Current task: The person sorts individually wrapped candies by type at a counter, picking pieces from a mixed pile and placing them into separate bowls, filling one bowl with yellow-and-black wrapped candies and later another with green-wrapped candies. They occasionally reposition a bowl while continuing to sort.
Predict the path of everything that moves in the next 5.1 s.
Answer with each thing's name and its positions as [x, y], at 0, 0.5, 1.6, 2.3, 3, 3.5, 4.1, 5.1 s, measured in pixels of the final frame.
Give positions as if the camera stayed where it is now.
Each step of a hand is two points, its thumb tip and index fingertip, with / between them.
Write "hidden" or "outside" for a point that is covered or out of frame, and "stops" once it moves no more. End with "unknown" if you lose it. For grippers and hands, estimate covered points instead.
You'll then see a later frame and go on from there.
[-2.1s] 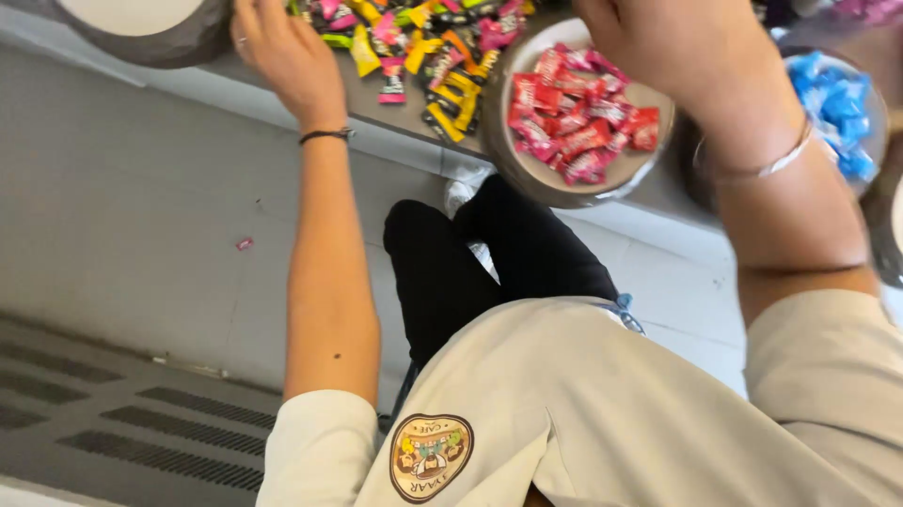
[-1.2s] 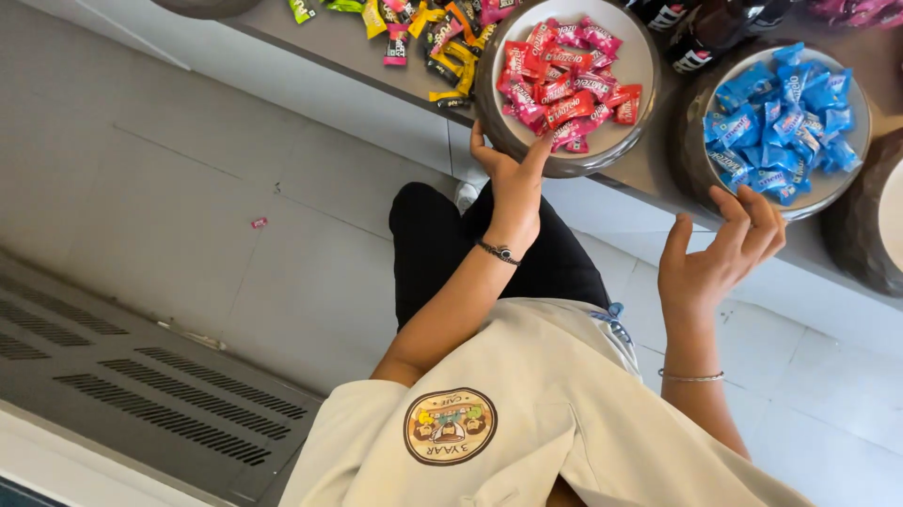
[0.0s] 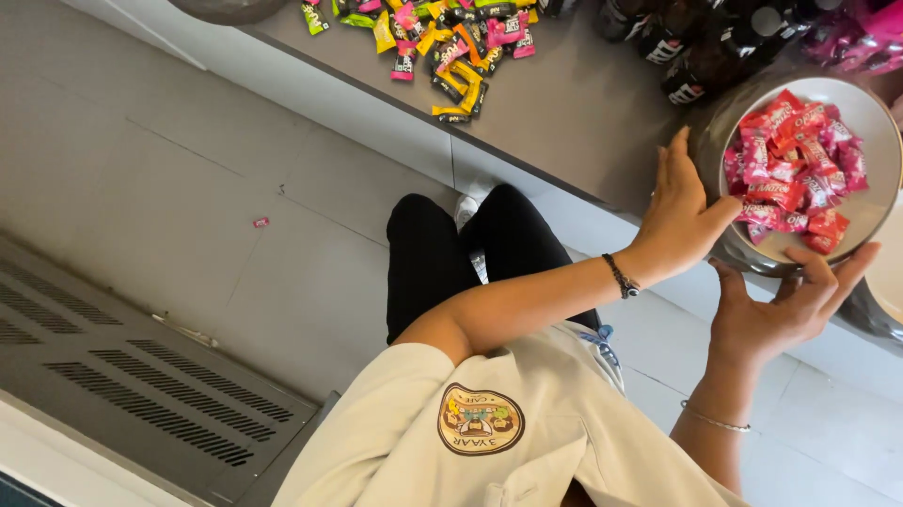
dark bowl with white inside: [882, 282] [882, 282] outside [577, 156] [588, 129] [587, 128] [574, 124] [574, 124]
handful of yellow-and-black candies: [460, 93] [460, 93] [460, 93] [460, 93] [476, 82] [468, 53] [521, 95] [572, 107]
left hand: [735, 201]/[679, 130] [737, 196]/[688, 129] [737, 191]/[680, 117] [473, 170]/[464, 141] [494, 109]/[492, 64] [474, 71]/[469, 55] [512, 75]/[522, 76] [379, 62]/[381, 48]
right hand: [710, 257]/[788, 249] [718, 268]/[793, 255] [837, 379]/[895, 380] [577, 250]/[607, 224] [575, 217]/[595, 191] [573, 217]/[591, 188] [577, 172]/[587, 151] [495, 75]/[496, 59]

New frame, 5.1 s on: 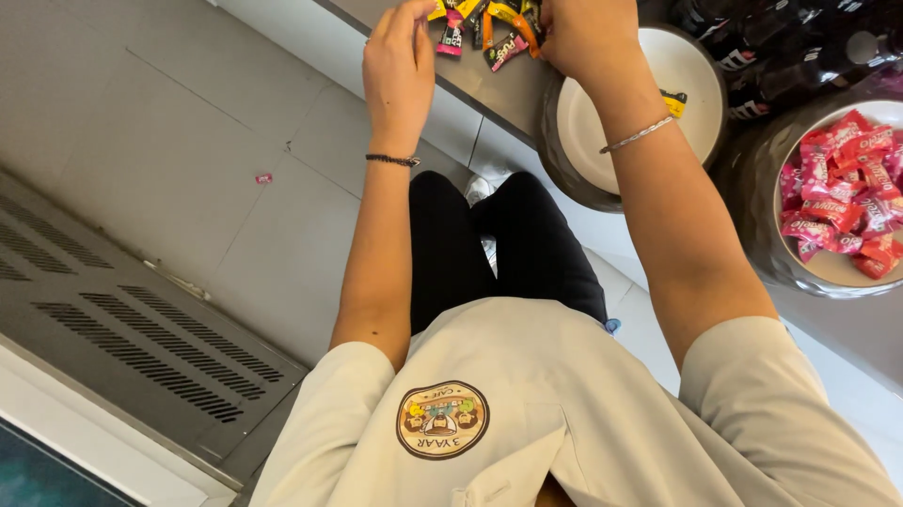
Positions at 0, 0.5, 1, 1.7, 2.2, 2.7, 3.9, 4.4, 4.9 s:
handful of yellow-and-black candies: [669, 104] [669, 104] [669, 104] [669, 104] [669, 104] [669, 104] [658, 108] [637, 104] hidden
yellow-and-black wrapped candy: hidden hidden [481, 7] [641, 140] stops
yellow-and-black wrapped candy: hidden hidden hidden [676, 95] [676, 60] [692, 71] hidden hidden hidden
left hand: [424, 23]/[428, 7] [468, 7]/outside [459, 1]/outside [597, 78]/[610, 49] [622, 57]/[633, 34] [594, 52]/[620, 46] [627, 122]/[641, 85] [612, 115]/[627, 85] [605, 115]/[611, 96]
right hand: [545, 45]/[549, 26] [516, 14]/[521, 2] outside/[564, 4] [705, 66]/[705, 54] [676, 78]/[687, 63] [720, 83]/[721, 63] [655, 130]/[667, 86] [692, 77]/[698, 68] [723, 104]/[721, 83]

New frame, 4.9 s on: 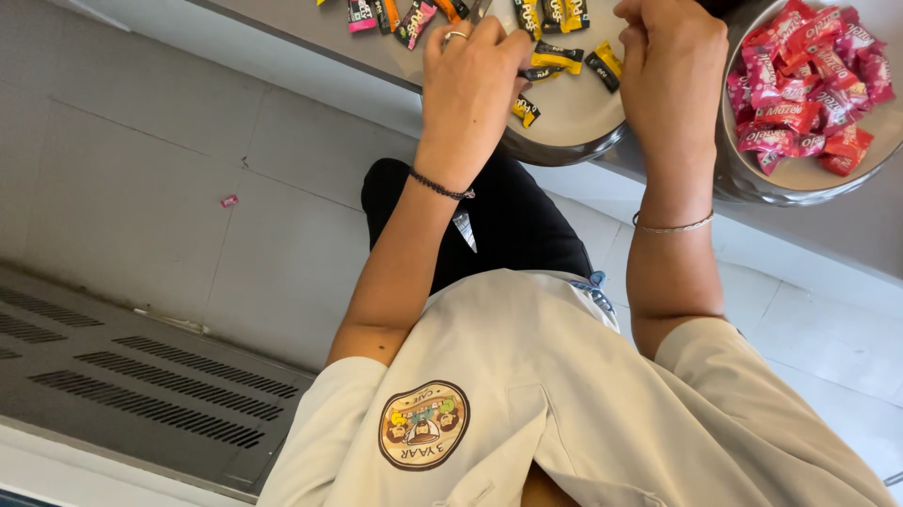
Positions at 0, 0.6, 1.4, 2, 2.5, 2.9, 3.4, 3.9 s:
yellow-and-black wrapped candy: [523, 110] [523, 110] [523, 110] [523, 110] [523, 110] [523, 110] [523, 110] [535, 74]
yellow-and-black wrapped candy: [557, 58] [557, 58] [557, 58] [557, 58] [557, 58] [592, 89] [588, 38] [564, 58]
yellow-and-black wrapped candy: [536, 72] [512, 40] [520, 11] stops
yellow-and-black wrapped candy: [605, 65] [599, 9] [607, 29] [616, 43] [615, 44] [615, 44] hidden hidden
left hand: [522, 78]/[520, 57] [501, 59]/[480, 53] [541, 78]/[546, 40] [549, 65]/[553, 55] [576, 48]/[571, 29] [554, 53]/[558, 36] [500, 76]/[521, 53] [524, 90]/[514, 55]
right hand: [634, 42]/[625, 21] [608, 23]/[613, 18] [620, 45]/[624, 29] [621, 73]/[617, 79] [673, 55]/[669, 51] [605, 97]/[604, 71] [605, 53]/[604, 40] [611, 58]/[576, 46]

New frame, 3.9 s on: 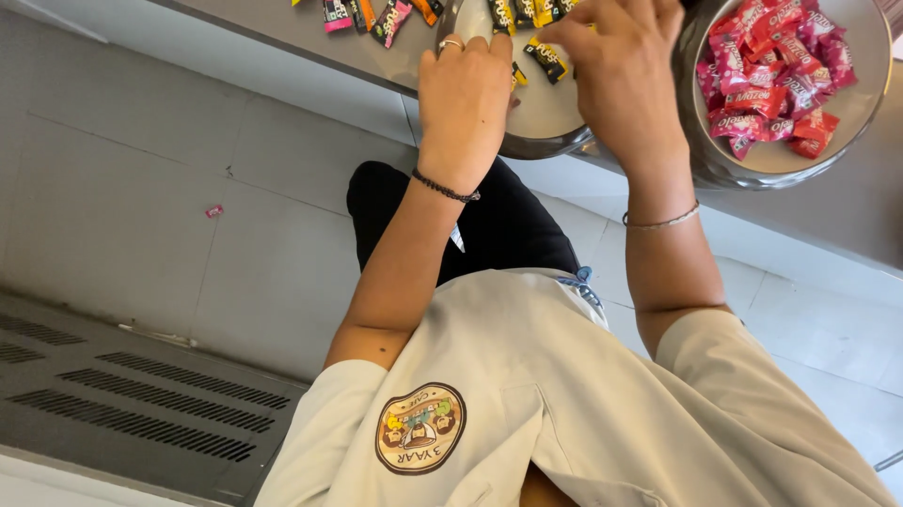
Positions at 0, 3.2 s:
left hand: [509, 92]/[498, 58] [394, 54]/[374, 34]
right hand: [592, 58]/[557, 47] [508, 32]/[510, 8]

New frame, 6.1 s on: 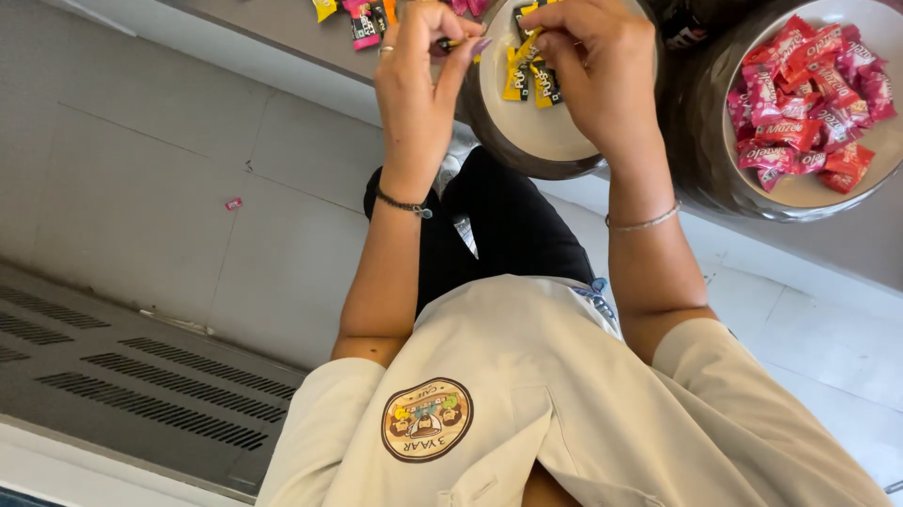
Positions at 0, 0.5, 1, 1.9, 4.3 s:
yellow-and-black wrapped candy: [454, 46] [507, 70] [526, 127] stops
left hand: [485, 42]/[463, 38] [499, 65]/[487, 46] [432, 103]/[429, 96] outside outside
right hand: [554, 37]/[538, 17] [532, 81]/[530, 54] [534, 118]/[541, 105] [583, 127]/[583, 124] [581, 118]/[586, 119]

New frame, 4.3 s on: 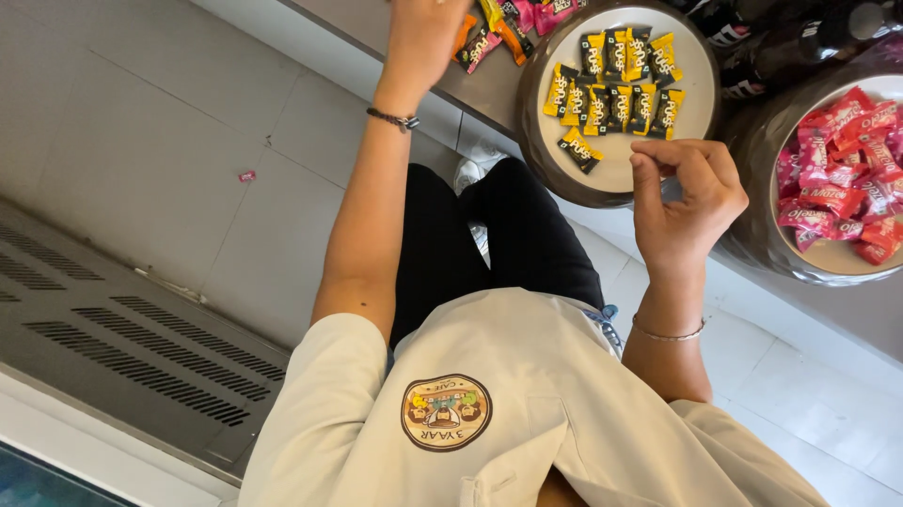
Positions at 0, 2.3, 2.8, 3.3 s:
left hand: outside/[462, 4] [433, 161]/[440, 170] [431, 163]/[437, 173] [448, 161]/[452, 168]

